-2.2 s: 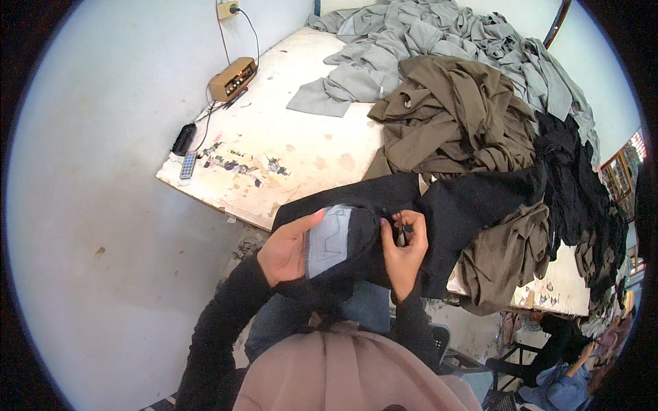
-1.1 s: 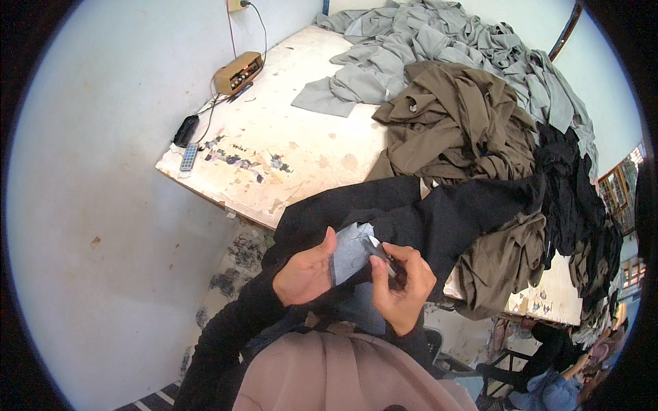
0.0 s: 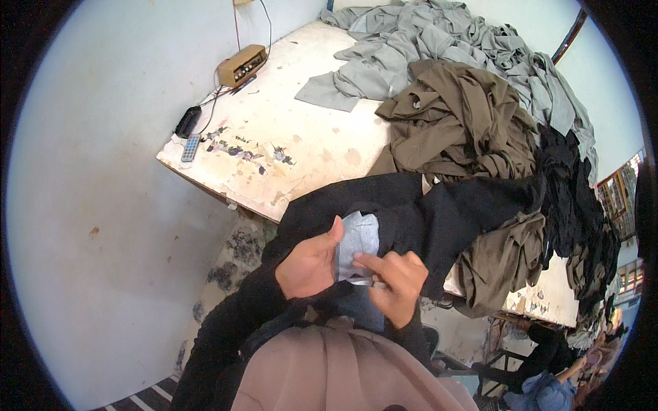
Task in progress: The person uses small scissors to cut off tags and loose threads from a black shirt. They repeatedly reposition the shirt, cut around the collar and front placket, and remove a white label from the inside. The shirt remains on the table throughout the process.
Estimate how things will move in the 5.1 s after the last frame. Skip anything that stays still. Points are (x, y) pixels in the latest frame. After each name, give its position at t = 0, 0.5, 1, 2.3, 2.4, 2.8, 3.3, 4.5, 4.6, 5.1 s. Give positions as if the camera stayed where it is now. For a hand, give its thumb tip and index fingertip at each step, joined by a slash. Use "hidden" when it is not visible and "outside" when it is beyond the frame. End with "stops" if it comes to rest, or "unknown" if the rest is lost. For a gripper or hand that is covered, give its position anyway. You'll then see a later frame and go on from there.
black garment: (403, 224) (406, 223) (405, 223) (389, 227) (387, 227) (390, 227) (399, 227) (380, 225) (382, 220) (388, 225)
small black thread scissors: (365, 279) (380, 260) (370, 262) (376, 238) (381, 229) (391, 260) (389, 256) (375, 236) (377, 235) (365, 262)
left hand: (326, 212)/(370, 224) (316, 202)/(355, 203) (319, 202)/(356, 206) (309, 219)/(330, 222) (306, 220)/(334, 220) (320, 235)/(344, 232) (324, 237)/(346, 234) (269, 232)/(256, 190) (301, 234)/(307, 191) (322, 233)/(338, 237)
right hand: (369, 280)/(363, 258) (370, 263)/(385, 255) (362, 265)/(375, 258) (349, 237)/(369, 210) (356, 233)/(372, 211) (356, 247)/(375, 222) (381, 255)/(385, 245) (360, 227)/(362, 221) (361, 228)/(363, 220) (351, 258)/(359, 248)

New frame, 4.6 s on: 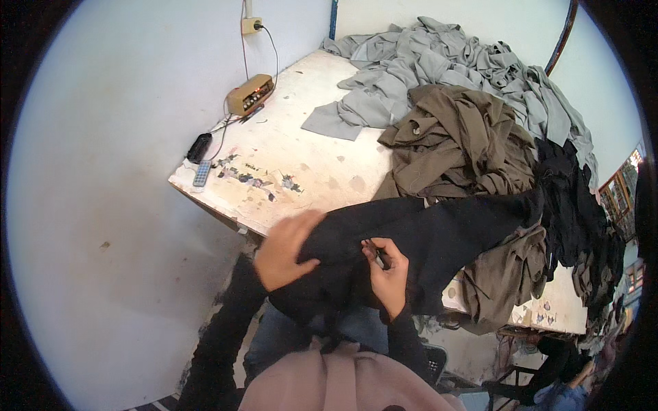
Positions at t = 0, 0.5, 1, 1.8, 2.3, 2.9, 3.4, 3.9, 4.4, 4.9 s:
black garment: (386, 242) (391, 248) (393, 249) (396, 245) (393, 244) (377, 240) (349, 264) (372, 228) (362, 248) (365, 264)
small black thread scissors: (381, 257) (370, 283) (383, 280) (412, 276) (419, 272) (436, 224) (382, 237) (462, 227) (429, 238) (445, 219)
left hand: (309, 257)/(315, 216) (329, 255)/(344, 259) (327, 258)/(362, 260) (345, 260)/(377, 262) (334, 246)/(365, 250) (331, 222)/(328, 198) (363, 250)/(372, 237) (313, 188)/(350, 178) (334, 206)/(347, 196) (354, 248)/(354, 241)
right hand: (366, 251)/(368, 244) (357, 279)/(364, 269) (373, 274)/(379, 268) (400, 273)/(409, 261) (398, 263)/(408, 254) (421, 224)/(421, 227) (377, 243)/(369, 232) (463, 231)/(466, 218) (402, 228)/(408, 230) (423, 204)/(430, 210)

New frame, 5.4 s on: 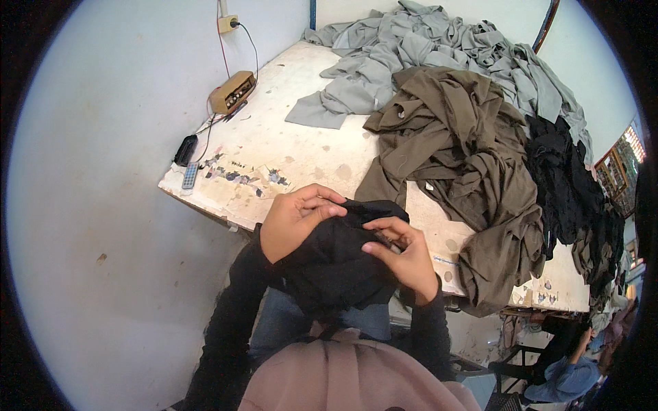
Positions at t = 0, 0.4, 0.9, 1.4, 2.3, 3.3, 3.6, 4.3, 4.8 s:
black garment: (339, 257) (340, 258) (334, 262) (333, 258) (353, 262) (353, 262) (351, 262) stops
small black thread scissors: (392, 242) (384, 237) (355, 240) (361, 244) (415, 238) (433, 245) (427, 243) (410, 248) (411, 258)
left hand: (336, 208)/(340, 200) (331, 200)/(330, 179) (337, 211)/(332, 183) (221, 165)/(207, 150) (371, 254)/(342, 231) (372, 252)/(339, 229) (369, 251)/(340, 225) (368, 248)/(340, 221) (368, 248)/(345, 222)
right hand: (365, 249)/(371, 228) (367, 238)/(385, 226) (344, 236)/(365, 226) (342, 245)/(354, 240) (383, 237)/(385, 236) (401, 241)/(410, 242) (397, 236)/(408, 238) (389, 245)/(407, 241) (391, 259)/(407, 253)

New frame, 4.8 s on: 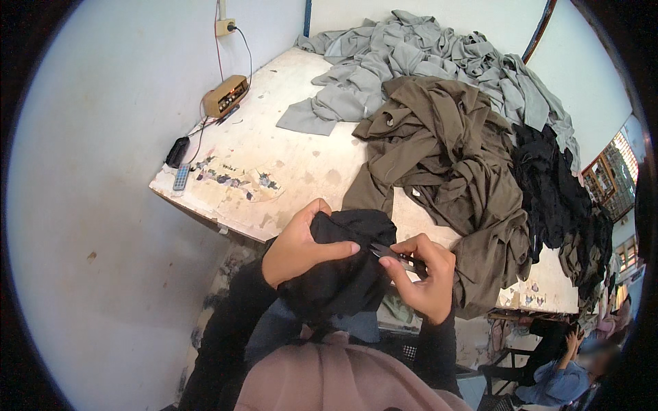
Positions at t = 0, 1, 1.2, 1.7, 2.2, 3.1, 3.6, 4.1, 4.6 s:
black garment: (337, 267) (337, 269) (342, 247) (368, 212) (406, 205) (357, 234) (374, 226) (373, 227) (373, 235)
small black thread scissors: (399, 259) (394, 243) (434, 172) (517, 171) (488, 206) (446, 249) (366, 256) (355, 254) (419, 257)
left hand: (357, 249)/(334, 224) (361, 234)/(345, 206) (307, 202)/(283, 194) (285, 276)/(293, 262) (360, 157)/(391, 158) (287, 219)/(277, 199) (342, 254)/(337, 223) (327, 232)/(317, 204) (330, 241)/(326, 211)
right hand: (379, 259)/(395, 253) (371, 240)/(381, 222) (404, 182)/(402, 177) (496, 168)/(489, 157) (464, 199)/(484, 183) (429, 246)/(429, 239) (365, 257)/(357, 239) (343, 251)/(364, 249) (385, 255)/(405, 243)

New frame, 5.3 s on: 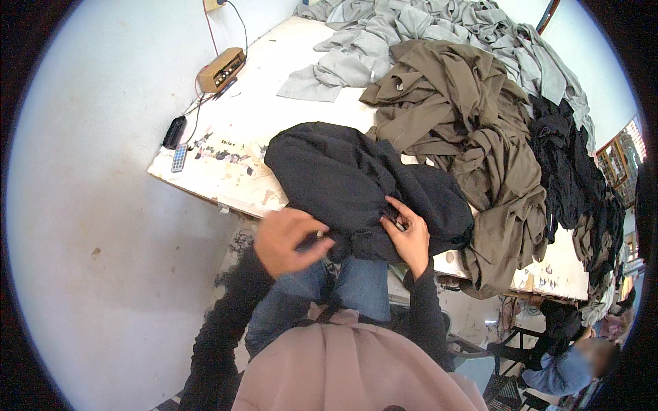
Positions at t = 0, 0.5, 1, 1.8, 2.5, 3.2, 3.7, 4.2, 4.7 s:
small black thread scissors: (398, 220) (406, 224) (373, 236) (366, 240) (406, 228) (377, 230) (385, 240) (410, 260) (422, 243)
left hand: (321, 236)/(315, 218) (345, 199)/(341, 202) (343, 208)/(343, 204) (332, 232)/(333, 219) (360, 214)/(365, 226) (360, 215)/(363, 226) (347, 214)/(350, 218) (246, 236)/(233, 211) (378, 234)/(366, 189)
right hand: (383, 220)/(390, 197) (391, 223)/(404, 208) (363, 226)/(382, 229) (362, 240)/(370, 230) (388, 224)/(395, 220) (382, 238)/(390, 230) (386, 248)/(396, 241) (388, 253)/(401, 239) (411, 243)/(416, 223)

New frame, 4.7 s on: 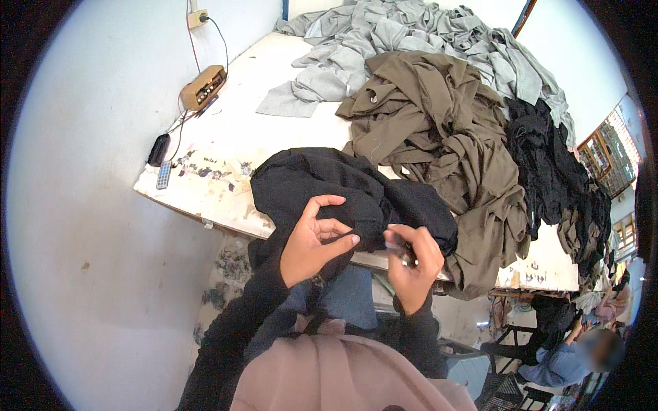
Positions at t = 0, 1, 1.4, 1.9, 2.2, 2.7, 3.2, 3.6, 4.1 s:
small black thread scissors: (399, 248) (404, 224) (367, 239) (347, 229) (371, 218) (345, 251) (343, 250) (345, 253) (391, 253)
left hand: (356, 242)/(342, 200) (351, 242)/(339, 196) (345, 243)/(342, 194) (328, 239)/(336, 226) (326, 247)/(339, 226) (317, 251)/(333, 225) (316, 252)/(332, 224) (319, 252)/(334, 224) (287, 243)/(294, 219)
right hand: (388, 248)/(391, 229) (377, 235)/(393, 204) (368, 246)/(359, 231) (345, 228)/(346, 216) (361, 212)/(370, 199) (334, 247)/(350, 253) (332, 244)/(349, 253) (331, 244)/(346, 253) (372, 238)/(383, 243)

